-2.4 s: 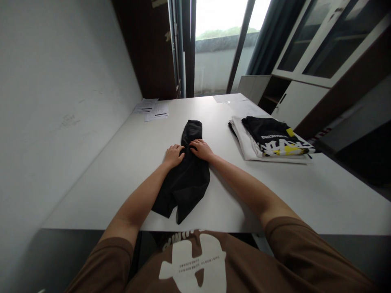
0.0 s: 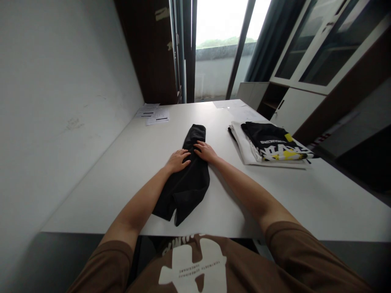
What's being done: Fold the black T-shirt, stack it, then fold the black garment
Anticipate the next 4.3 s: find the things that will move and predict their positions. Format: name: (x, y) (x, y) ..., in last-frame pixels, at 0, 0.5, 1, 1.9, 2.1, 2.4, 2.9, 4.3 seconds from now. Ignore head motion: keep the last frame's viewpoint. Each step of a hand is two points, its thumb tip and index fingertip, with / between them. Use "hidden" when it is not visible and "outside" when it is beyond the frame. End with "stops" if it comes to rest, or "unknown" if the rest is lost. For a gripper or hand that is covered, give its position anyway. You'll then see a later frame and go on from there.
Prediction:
right hand: (195, 150)/(193, 145) (195, 150)/(193, 145) (195, 150)/(194, 146) (198, 147)/(198, 142) (202, 146)/(200, 142) (202, 147)/(200, 145) (203, 145)/(201, 146) (203, 148)/(202, 148)

